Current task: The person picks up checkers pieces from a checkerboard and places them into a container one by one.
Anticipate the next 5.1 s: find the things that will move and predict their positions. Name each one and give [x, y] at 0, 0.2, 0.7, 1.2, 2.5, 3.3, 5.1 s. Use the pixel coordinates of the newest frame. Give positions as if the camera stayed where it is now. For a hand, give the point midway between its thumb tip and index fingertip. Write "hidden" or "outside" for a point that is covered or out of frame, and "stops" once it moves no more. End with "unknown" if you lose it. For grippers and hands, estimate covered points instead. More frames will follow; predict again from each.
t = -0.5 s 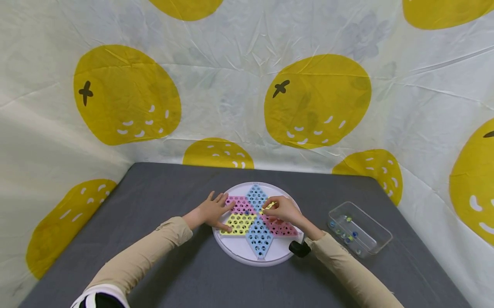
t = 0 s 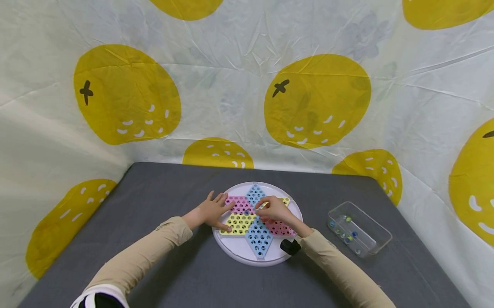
dark blue glass marble: [247, 212] [247, 212] [247, 212] [247, 212] [246, 212] [249, 215] [305, 216]
right hand: [260, 213] [257, 213] [252, 214] [250, 214] [250, 215] [255, 217] [311, 218]

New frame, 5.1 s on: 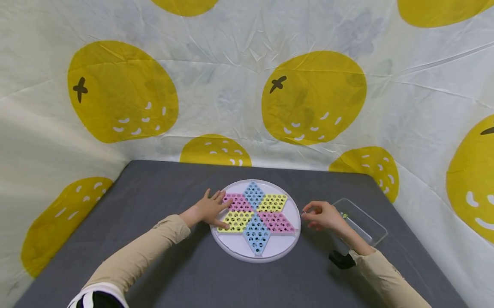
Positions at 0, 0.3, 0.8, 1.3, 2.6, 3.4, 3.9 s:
dark blue glass marble: [303, 213] [314, 214] [329, 214] [345, 211] [347, 211] hidden hidden
right hand: [308, 215] [320, 216] [338, 216] [351, 214] stops

